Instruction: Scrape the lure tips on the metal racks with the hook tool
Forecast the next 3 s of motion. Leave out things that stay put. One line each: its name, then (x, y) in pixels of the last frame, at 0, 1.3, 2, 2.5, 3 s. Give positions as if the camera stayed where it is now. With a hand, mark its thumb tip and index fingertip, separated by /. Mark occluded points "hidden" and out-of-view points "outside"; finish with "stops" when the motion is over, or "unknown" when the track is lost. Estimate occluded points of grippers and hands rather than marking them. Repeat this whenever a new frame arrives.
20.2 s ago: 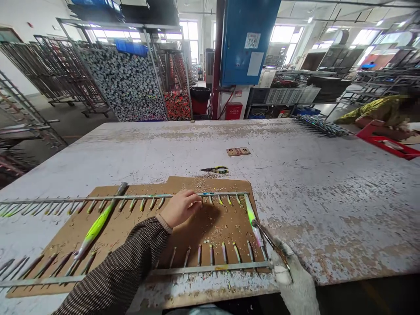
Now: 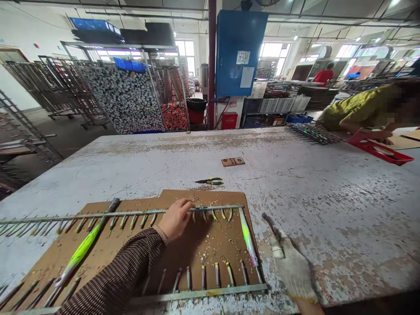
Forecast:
left hand: (188, 212)/(193, 213) outside outside outside unknown

